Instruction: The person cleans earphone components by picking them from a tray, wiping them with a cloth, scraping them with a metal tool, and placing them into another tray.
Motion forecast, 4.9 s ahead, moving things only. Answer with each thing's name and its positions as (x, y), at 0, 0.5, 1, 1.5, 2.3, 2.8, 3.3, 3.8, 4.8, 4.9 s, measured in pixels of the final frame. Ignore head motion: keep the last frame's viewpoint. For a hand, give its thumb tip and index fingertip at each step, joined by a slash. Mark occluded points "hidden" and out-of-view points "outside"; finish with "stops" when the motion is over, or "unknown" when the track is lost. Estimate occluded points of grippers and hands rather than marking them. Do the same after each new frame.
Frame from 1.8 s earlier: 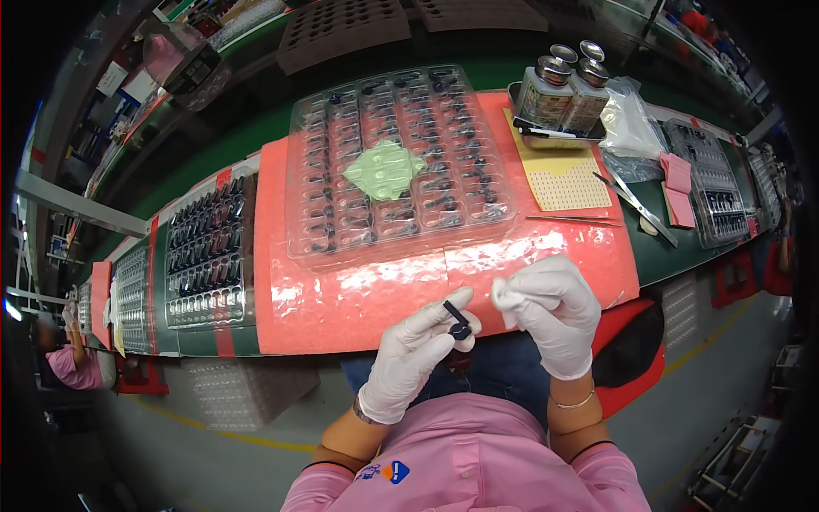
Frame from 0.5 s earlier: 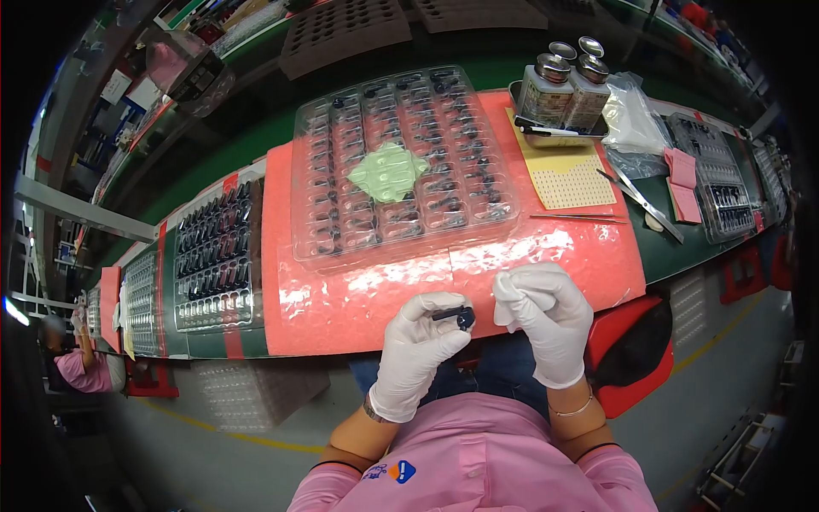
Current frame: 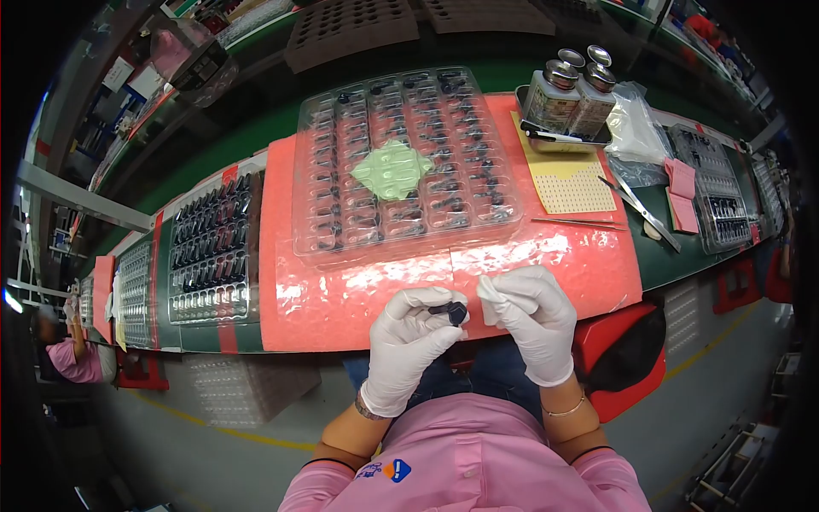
black earphone component: (453, 311) (460, 314) (457, 307) (458, 308) (460, 310) (461, 322) (469, 321) (462, 319) (450, 310) (453, 310)
white wiping cloth: (490, 298) (474, 310) (474, 306) (470, 308) (482, 302) (482, 310) (491, 314) (479, 322) (477, 318) (471, 314)
left hand: (459, 337)/(443, 297) (460, 329)/(453, 294) (457, 325)/(453, 285) (456, 322)/(452, 292) (460, 329)/(452, 289) (452, 333)/(456, 303) (459, 338)/(462, 303) (456, 335)/(454, 299) (451, 328)/(447, 291) (451, 328)/(446, 295)
right hand: (492, 306)/(496, 289) (478, 296)/(470, 285) (481, 296)/(469, 280) (468, 307)/(466, 292) (480, 290)/(480, 285) (469, 301)/(478, 301) (477, 302)/(485, 304) (474, 304)/(476, 302) (483, 302)/(478, 294) (473, 310)/(473, 298)

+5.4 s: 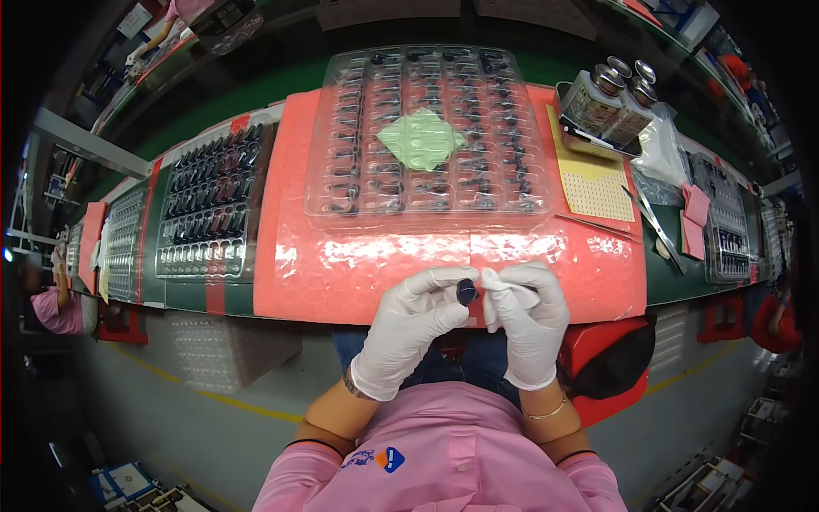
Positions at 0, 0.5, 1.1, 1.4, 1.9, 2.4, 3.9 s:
white wiping cloth: (496, 296) (490, 281) (490, 295) (491, 294) (499, 296) (502, 296) (564, 258)
right hand: (489, 288)/(500, 285) (491, 290)/(494, 275) (494, 291)/(500, 280) (482, 285)/(487, 277) (491, 290)/(492, 284) (490, 297)/(502, 288) (569, 201)/(573, 179)

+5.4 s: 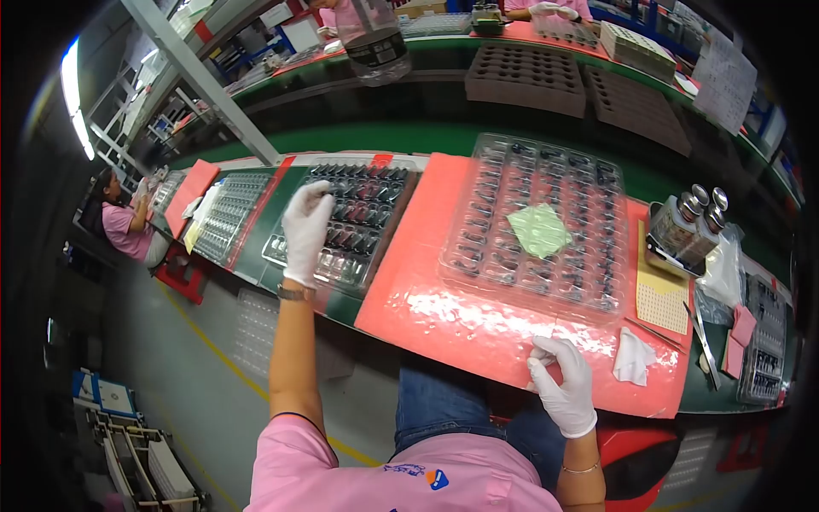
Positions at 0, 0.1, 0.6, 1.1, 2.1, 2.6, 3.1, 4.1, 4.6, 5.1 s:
black earphone component: (322, 193) (294, 193) hidden hidden hidden hidden hidden hidden hidden hidden
white wiping cloth: (632, 357) (632, 357) (632, 357) (632, 357) (632, 357) (632, 357) (632, 357) (632, 357) (632, 357) (626, 339)
black earphone component: (518, 147) (518, 147) (518, 147) (518, 147) hidden hidden hidden (537, 366) (527, 346) (523, 344)
left hand: (330, 198)/(327, 184) (296, 198)/(293, 189) (286, 228)/(281, 229) (281, 232)/(276, 232) (517, 149)/(523, 146) (513, 152)/(520, 138) (517, 150)/(520, 144) (535, 372)/(546, 344) (532, 358)/(530, 314) (530, 355)/(531, 327)
right hand: (533, 364)/(538, 344) (534, 364)/(537, 347) (532, 364)/(531, 348) (528, 366)/(530, 350) (531, 368)/(535, 353) (530, 366)/(534, 353) (529, 365)/(532, 352) (567, 364)/(578, 341) (643, 291)/(653, 278) (638, 351)/(642, 340)

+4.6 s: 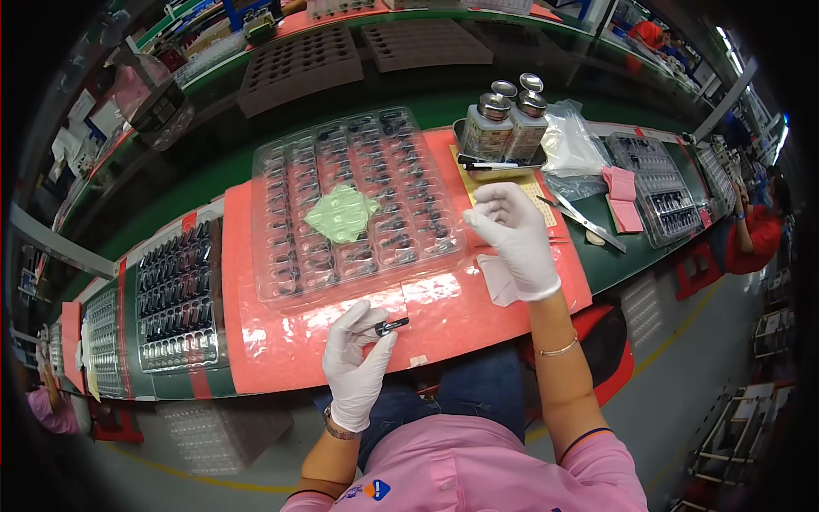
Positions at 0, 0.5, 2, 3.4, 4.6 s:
white wiping cloth: (498, 279) (487, 265) (443, 322) (433, 349) (449, 316)
black earphone component: (389, 326) (389, 325) (396, 344) (405, 348) (407, 341)
left hand: (392, 340)/(363, 302) (388, 338)/(371, 314) (401, 356)/(371, 320) (415, 358)/(411, 337) (403, 349)/(409, 324)
right hand: (472, 215)/(477, 197) (503, 273)/(500, 261) (441, 332)/(436, 315) (435, 336)/(432, 325) (455, 302)/(450, 296)

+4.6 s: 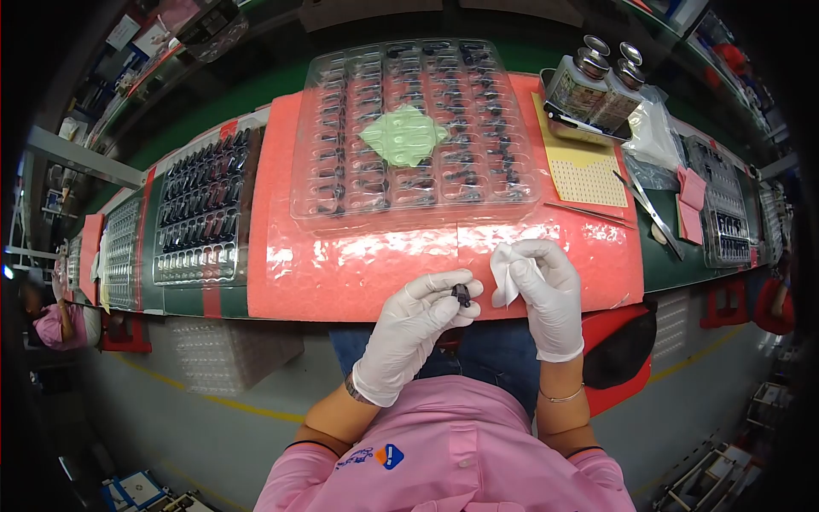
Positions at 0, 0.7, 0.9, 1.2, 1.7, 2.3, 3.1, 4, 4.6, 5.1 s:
white wiping cloth: (505, 274) (496, 276) (493, 276) (492, 275) (516, 268) (516, 268) (516, 268) (516, 268) (497, 259) (531, 252)
black earphone component: (462, 294) (445, 286) (440, 284) (438, 282) (437, 282) (437, 283) (437, 283) (436, 283) (436, 282) (445, 297)
right hand: (519, 260)/(513, 252) (504, 268)/(505, 257) (501, 271)/(503, 257) (497, 275)/(500, 258) (569, 198)/(575, 178) (543, 166)/(541, 146) (564, 229)/(570, 212) (551, 181)/(563, 155) (506, 260)/(508, 246) (544, 243)/(544, 234)

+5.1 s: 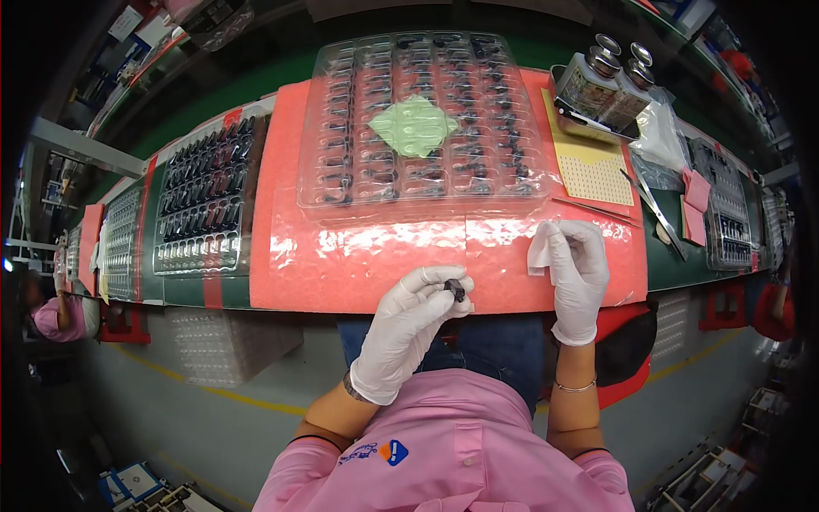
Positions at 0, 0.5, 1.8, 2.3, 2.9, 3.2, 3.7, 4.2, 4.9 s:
white wiping cloth: (540, 247) (549, 253) (485, 313) (526, 303) (496, 343) (493, 339) (523, 309) (519, 307) (480, 327)
black earphone component: (454, 289) (464, 307) (479, 319) (482, 321) (476, 321) (468, 320) (468, 314) (471, 309) (469, 291)
left hand: (443, 296)/(457, 271) (454, 315)/(465, 287) (471, 333)/(473, 311) (484, 338)/(477, 306) (477, 336)/(472, 306) (468, 335)/(463, 306) (468, 331)/(465, 296) (471, 329)/(463, 294) (463, 318)/(451, 304)
right hand: (553, 238)/(553, 230) (566, 240)/(564, 231) (485, 302)/(482, 291) (535, 281)/(534, 272) (510, 327)/(508, 317) (497, 323)/(496, 314) (532, 287)/(529, 280) (533, 291)/(526, 269) (474, 314)/(483, 299)

